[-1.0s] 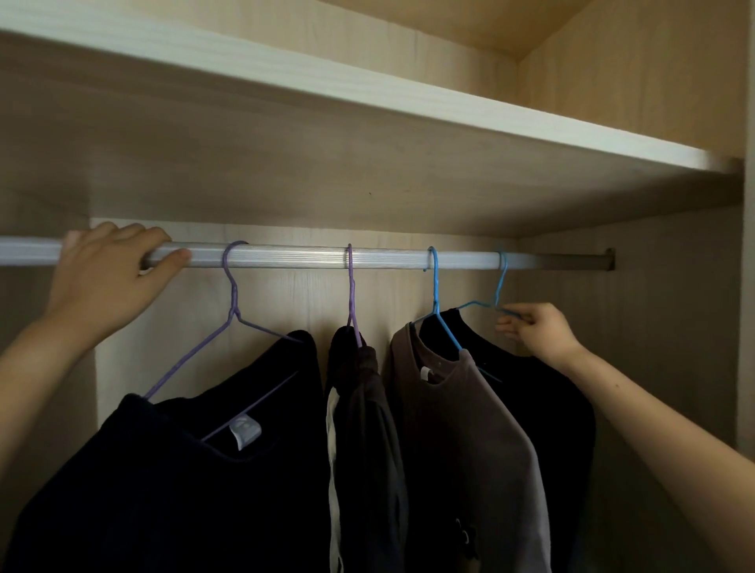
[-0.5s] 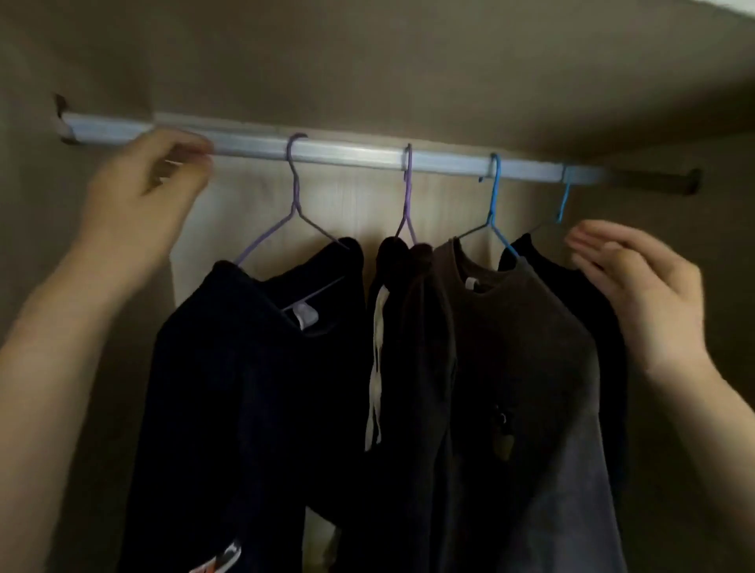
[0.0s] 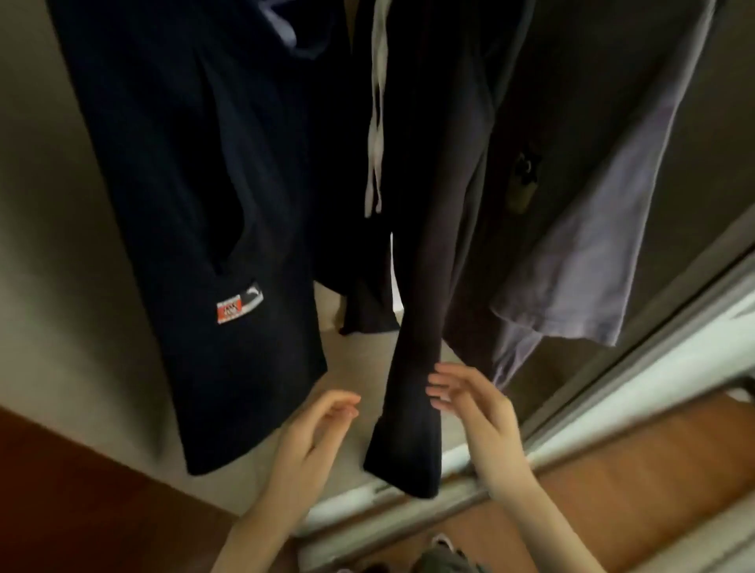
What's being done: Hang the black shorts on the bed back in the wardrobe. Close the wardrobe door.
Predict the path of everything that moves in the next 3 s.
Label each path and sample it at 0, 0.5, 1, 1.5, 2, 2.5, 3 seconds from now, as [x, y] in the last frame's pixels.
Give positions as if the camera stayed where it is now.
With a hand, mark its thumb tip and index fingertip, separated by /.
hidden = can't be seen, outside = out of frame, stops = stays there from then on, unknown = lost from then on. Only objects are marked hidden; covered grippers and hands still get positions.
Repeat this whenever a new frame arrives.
white sliding wardrobe door: [678, 348] [678, 348] outside outside [633, 333] [454, 371] [346, 396]
left hand: [351, 414]/[368, 410] [456, 482]/[468, 485] [636, 358]/[653, 348] [615, 376]/[627, 361] [417, 488]/[415, 472] outside outside
right hand: [454, 387]/[437, 373] [611, 471]/[592, 461] [688, 357]/[662, 369] [647, 375]/[636, 389] [507, 432]/[511, 449] [369, 496]/[397, 509] [243, 555]/[263, 569]

